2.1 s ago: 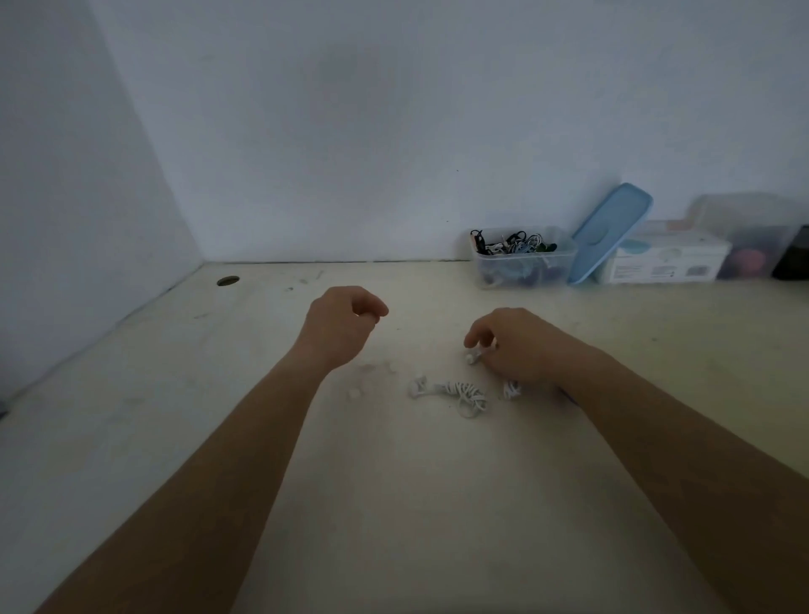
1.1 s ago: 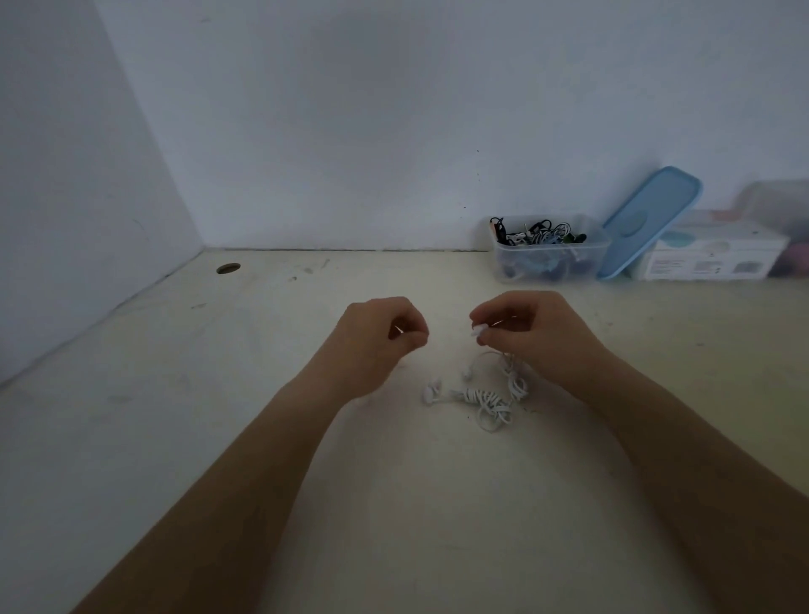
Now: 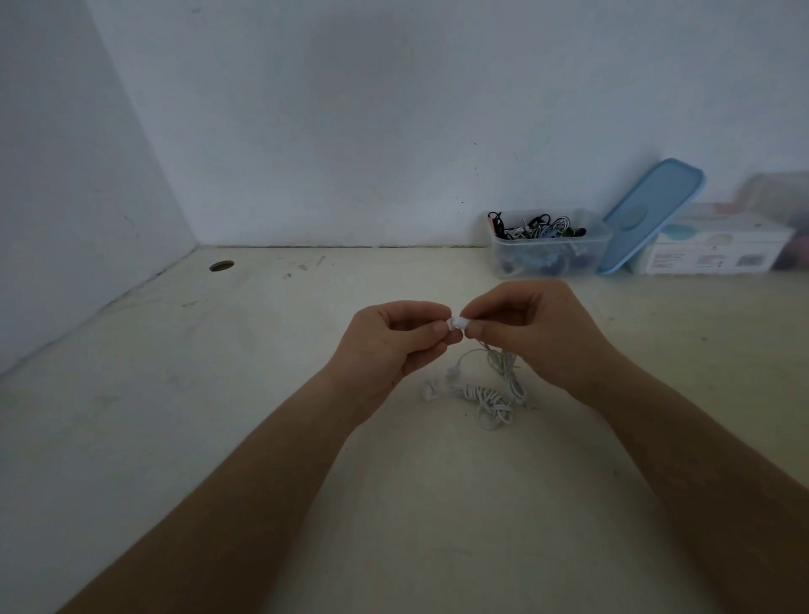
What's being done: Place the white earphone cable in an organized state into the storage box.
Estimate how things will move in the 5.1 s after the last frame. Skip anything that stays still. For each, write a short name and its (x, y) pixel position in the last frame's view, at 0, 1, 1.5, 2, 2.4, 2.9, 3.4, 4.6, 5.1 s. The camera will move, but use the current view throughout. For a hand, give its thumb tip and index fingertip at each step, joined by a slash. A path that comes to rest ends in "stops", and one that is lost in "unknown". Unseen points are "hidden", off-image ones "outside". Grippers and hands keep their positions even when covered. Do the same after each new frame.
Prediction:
small white silicone ear tip: (451, 324) (455, 332) (458, 330) (462, 317) (476, 305) hidden hidden hidden hidden
left hand: (443, 329)/(449, 316) (450, 336)/(456, 321) (453, 334)/(456, 320) (441, 330)/(460, 323) (463, 366)/(471, 351) (460, 344)/(462, 327) (437, 326)/(439, 310) (429, 329)/(430, 324) (436, 327)/(443, 321)
right hand: (466, 328)/(464, 314) (466, 334)/(464, 322) (470, 333)/(466, 319) (473, 323)/(472, 308) (483, 312)/(469, 288) (478, 325)/(472, 327) (465, 324)/(461, 320) (455, 332)/(457, 325) (454, 328)/(453, 324)

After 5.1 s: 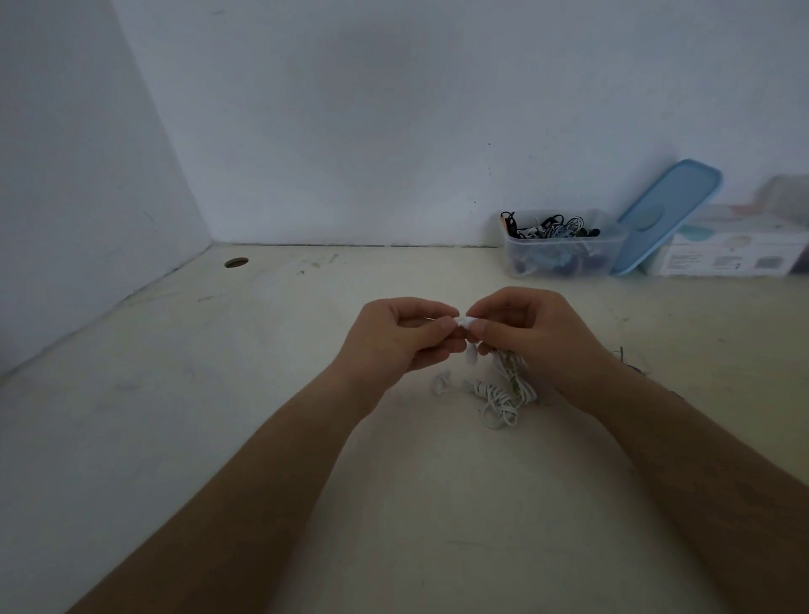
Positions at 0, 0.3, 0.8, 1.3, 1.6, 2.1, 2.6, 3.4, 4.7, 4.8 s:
white wired earphones, looped bundle: (514, 375) (514, 375) (517, 378) (519, 380) (519, 382) (520, 381) (521, 381) (511, 371) (543, 210) (549, 203)
left hand: (449, 323)/(457, 317) (450, 327)/(454, 322) (452, 342)/(456, 332) (452, 339)/(455, 330) (455, 340)/(458, 330) (459, 340)/(461, 327) (460, 339)/(463, 327) (454, 322)/(463, 316) (538, 226)/(530, 212) (540, 214)/(536, 203)
right hand: (468, 324)/(467, 320) (466, 326)/(466, 325) (469, 333)/(465, 332) (472, 332)/(467, 330) (472, 334)/(468, 331) (474, 334)/(468, 329) (475, 333)/(469, 329) (484, 323)/(472, 316) (572, 179)/(572, 180) (574, 177)/(575, 178)

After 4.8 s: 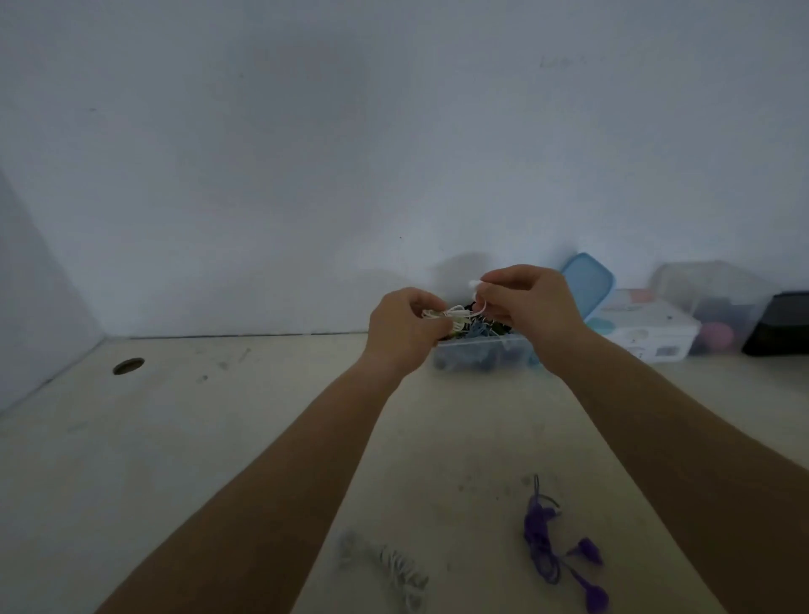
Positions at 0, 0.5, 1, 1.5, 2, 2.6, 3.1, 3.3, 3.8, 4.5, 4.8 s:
white wired earphones, looped bundle: (455, 314) (459, 328) (443, 325) stops
white wired earphones, tightly wound bundle: (398, 570) (398, 570) (398, 570) (398, 570) (398, 570) (389, 571) (393, 552) (390, 562) (371, 559) (378, 567) (377, 569)
small white silicone ear tip: hidden hidden hidden hidden hidden hidden (305, 485) (320, 491) (330, 503) stops
left hand: (449, 323)/(444, 311) (450, 322)/(444, 324) (417, 315)/(421, 308) (362, 421)/(374, 419) (246, 488)/(267, 482) (283, 501)/(290, 497) (304, 493)/(307, 478) (317, 500)/(319, 488) (329, 519)/(335, 499) (329, 520)/(331, 492) (328, 518)/(328, 501)
right hand: (477, 288)/(479, 286) (462, 307)/(450, 306) (491, 299)/(457, 292) (384, 480)/(380, 471) (371, 534)/(360, 539) (357, 513)/(334, 535) (361, 489)/(348, 480) (352, 496)/(350, 490) (347, 501)/(345, 488) (345, 508)/(345, 498) (346, 507)/(344, 498)

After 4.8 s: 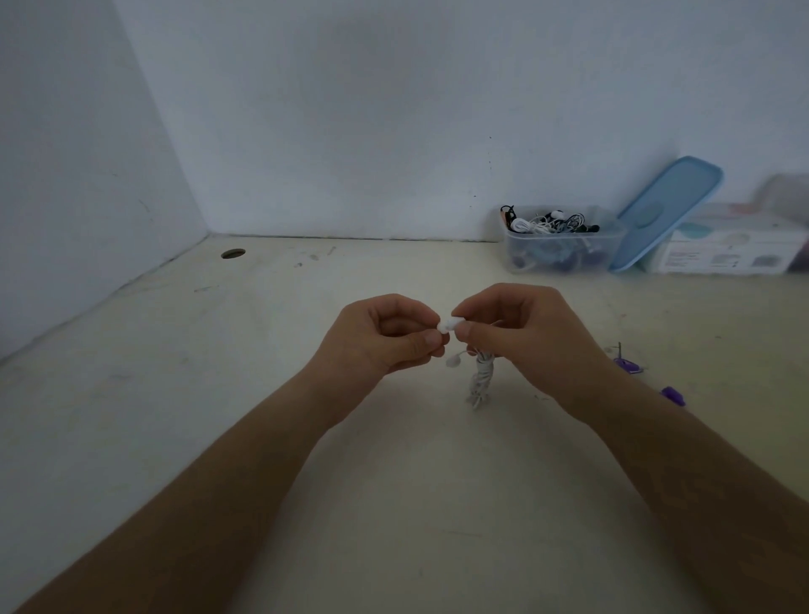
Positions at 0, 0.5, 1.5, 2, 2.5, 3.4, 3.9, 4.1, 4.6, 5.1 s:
white wired earphones, tightly wound bundle: (482, 376) (481, 377) (488, 381) (488, 381) (487, 375) (494, 377) (509, 372) (509, 377) (495, 379) (490, 362)
left hand: (437, 339)/(437, 326) (439, 336)/(445, 323) (445, 344)/(453, 331) (444, 349)/(451, 336) (448, 329)/(448, 325) (451, 325)/(463, 327) (392, 308)/(395, 313) (395, 338)/(403, 336) (405, 338)/(414, 339) (431, 317)/(440, 300)
right hand: (455, 327)/(454, 318) (457, 331)/(452, 323) (458, 343)/(453, 335) (457, 347)/(452, 336) (461, 334)/(453, 327) (459, 325)/(452, 325) (457, 328)/(461, 323) (459, 326)/(462, 325) (455, 335)/(450, 334) (462, 309)/(459, 304)

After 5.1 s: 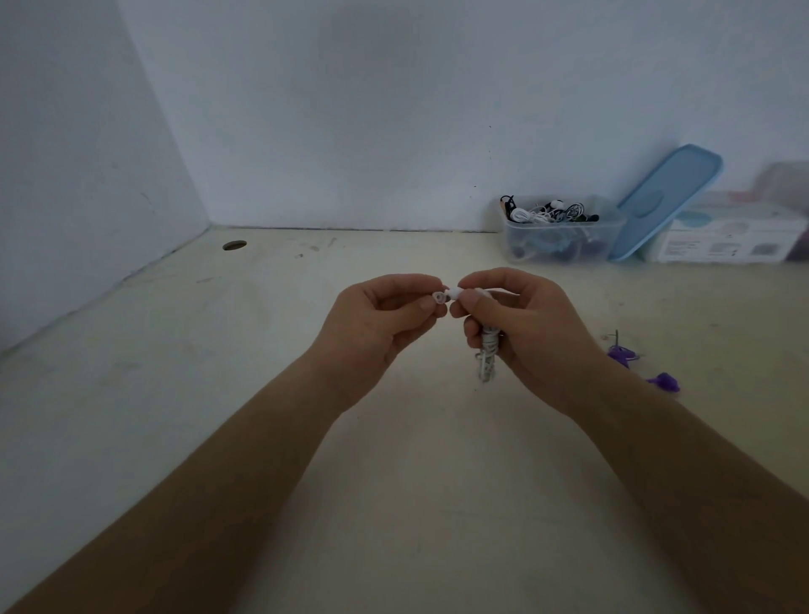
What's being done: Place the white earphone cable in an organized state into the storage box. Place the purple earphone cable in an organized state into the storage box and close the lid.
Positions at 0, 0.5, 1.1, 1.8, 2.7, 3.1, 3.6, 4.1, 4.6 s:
white wired earphones, tightly wound bundle: (488, 349) (490, 351) (497, 352) (496, 357) (494, 323) (503, 290) (573, 186) (560, 190) (561, 204)
small white silicone ear tip: (440, 297) (441, 297) (444, 306) (444, 309) (465, 269) (494, 244) hidden hidden hidden
left hand: (429, 305)/(438, 288) (433, 308)/(438, 286) (437, 309)/(441, 294) (437, 313)/(443, 297) (497, 343)/(477, 301) (499, 308)/(482, 278) (560, 197)/(562, 177) (553, 192)/(558, 177) (543, 200)/(554, 200)
right hand: (460, 297)/(457, 292) (459, 298)/(456, 294) (458, 303)/(453, 301) (458, 311)/(451, 305) (474, 276)/(462, 269) (499, 252)/(494, 251) (592, 175)/(588, 166) (596, 177)/(595, 194) (595, 210)/(576, 218)

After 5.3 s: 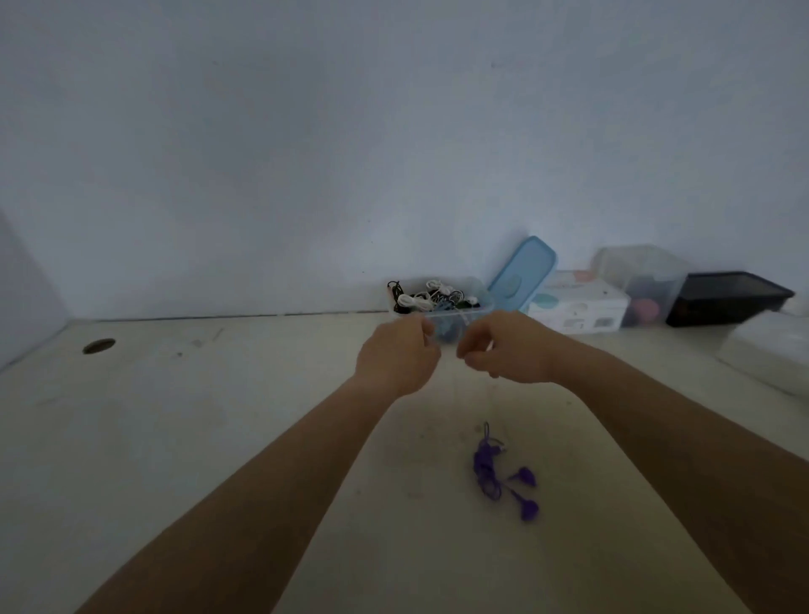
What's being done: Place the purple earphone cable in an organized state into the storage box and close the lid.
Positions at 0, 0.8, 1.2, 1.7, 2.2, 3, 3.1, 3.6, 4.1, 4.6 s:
purple wired earphones: (488, 468) (469, 494) (361, 502) (346, 499) (347, 471) (331, 474) (332, 473) (336, 484) (343, 484) (342, 490)
small white silicone ear tip: hidden hidden hidden hidden hidden (300, 434) (301, 434) (304, 442) (309, 451) (307, 456)
left hand: (431, 343)/(433, 332) (322, 457)/(332, 450) (179, 498)/(234, 473) (237, 516)/(240, 494) (241, 449)/(244, 439) (294, 447)/(296, 427) (296, 447)/(297, 427) (300, 455)/(304, 435) (301, 461)/(306, 444) (300, 468)/(310, 443)
right hand: (468, 354)/(458, 356) (474, 541)/(494, 535) (354, 519)/(375, 511) (322, 486)/(328, 493) (319, 436)/(312, 441) (328, 437)/(319, 424) (328, 436)/(320, 422) (324, 441)/(316, 434) (325, 447)/(317, 444) (325, 447)/(315, 445)

